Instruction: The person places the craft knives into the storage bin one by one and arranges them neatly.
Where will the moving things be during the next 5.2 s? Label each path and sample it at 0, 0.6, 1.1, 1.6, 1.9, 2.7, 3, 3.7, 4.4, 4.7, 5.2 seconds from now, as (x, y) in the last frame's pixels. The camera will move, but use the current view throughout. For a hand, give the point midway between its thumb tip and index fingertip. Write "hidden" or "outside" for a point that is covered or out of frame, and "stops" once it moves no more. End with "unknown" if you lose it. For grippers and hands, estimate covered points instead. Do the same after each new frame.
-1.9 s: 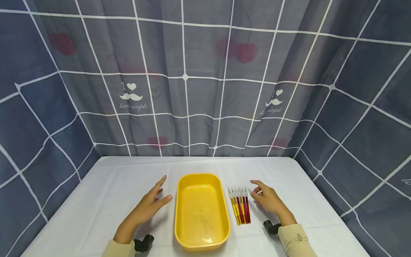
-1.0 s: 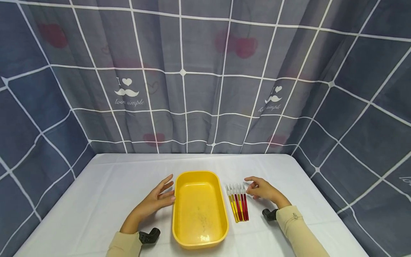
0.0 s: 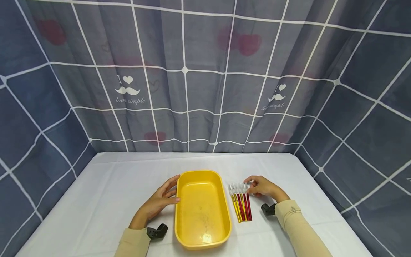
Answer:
red craft knife: (249, 202) (252, 201) (251, 202) (248, 199) (244, 199) (231, 200) (228, 199) (215, 196) (203, 193) (198, 193) (193, 197)
right hand: (245, 191) (248, 187) (246, 187) (242, 184) (238, 184) (225, 183) (222, 183) (210, 180) (200, 178) (195, 179) (188, 183)

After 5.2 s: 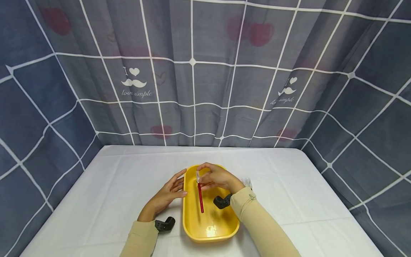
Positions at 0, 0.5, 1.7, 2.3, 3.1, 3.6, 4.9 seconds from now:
red craft knife: (200, 192) (196, 197) (191, 204) stops
right hand: (195, 178) (192, 182) (188, 191) (189, 188) (197, 181) (208, 184) (242, 171)

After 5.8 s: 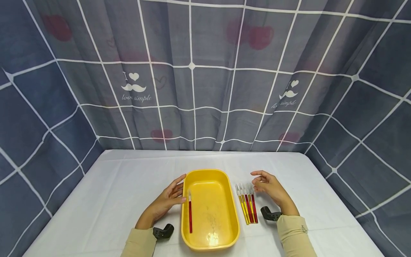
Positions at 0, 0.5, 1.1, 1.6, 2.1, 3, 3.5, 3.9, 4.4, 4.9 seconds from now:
red craft knife: (254, 204) (254, 204) (254, 204) (254, 204) (256, 201) (255, 197) (251, 196) (248, 197) (243, 198) (236, 198)
right hand: (252, 180) (251, 185) (250, 189) (250, 191) (253, 187) (250, 181) (245, 180) (243, 180) (237, 182) (232, 180)

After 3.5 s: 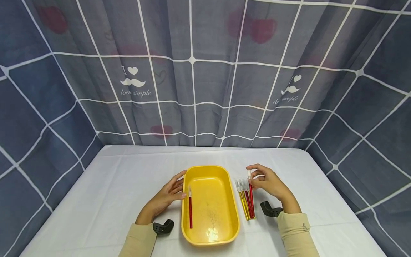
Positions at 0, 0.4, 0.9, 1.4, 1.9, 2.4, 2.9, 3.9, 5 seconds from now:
red craft knife: (251, 193) (249, 194) (243, 195) (237, 195) (231, 194) (225, 194) (218, 196) (206, 201) (197, 203)
right hand: (246, 177) (244, 177) (238, 179) (232, 177) (225, 177) (219, 177) (212, 179) (201, 185) (193, 188)

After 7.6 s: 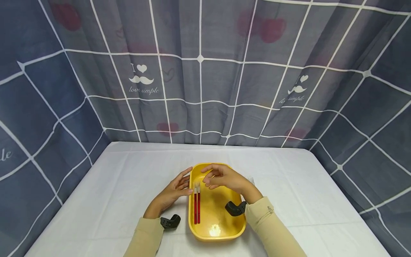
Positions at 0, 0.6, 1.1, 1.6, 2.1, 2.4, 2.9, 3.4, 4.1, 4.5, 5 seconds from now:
right hand: (202, 178) (219, 172) (233, 173) (244, 171) (250, 172) (251, 173) (252, 178) (251, 182) (251, 184) (253, 182) (254, 179)

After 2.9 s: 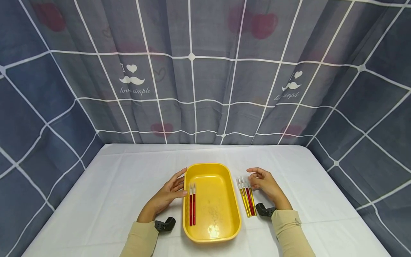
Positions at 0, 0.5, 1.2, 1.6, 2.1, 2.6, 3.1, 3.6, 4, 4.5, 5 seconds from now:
gold craft knife: (252, 196) (252, 196) (252, 196) (253, 196) (254, 194) (252, 191) (248, 190) (243, 189) (240, 190) (235, 193) (226, 194)
right hand: (248, 177) (247, 181) (247, 184) (249, 182) (250, 178) (248, 175) (244, 172) (239, 171) (236, 173) (230, 174) (222, 176)

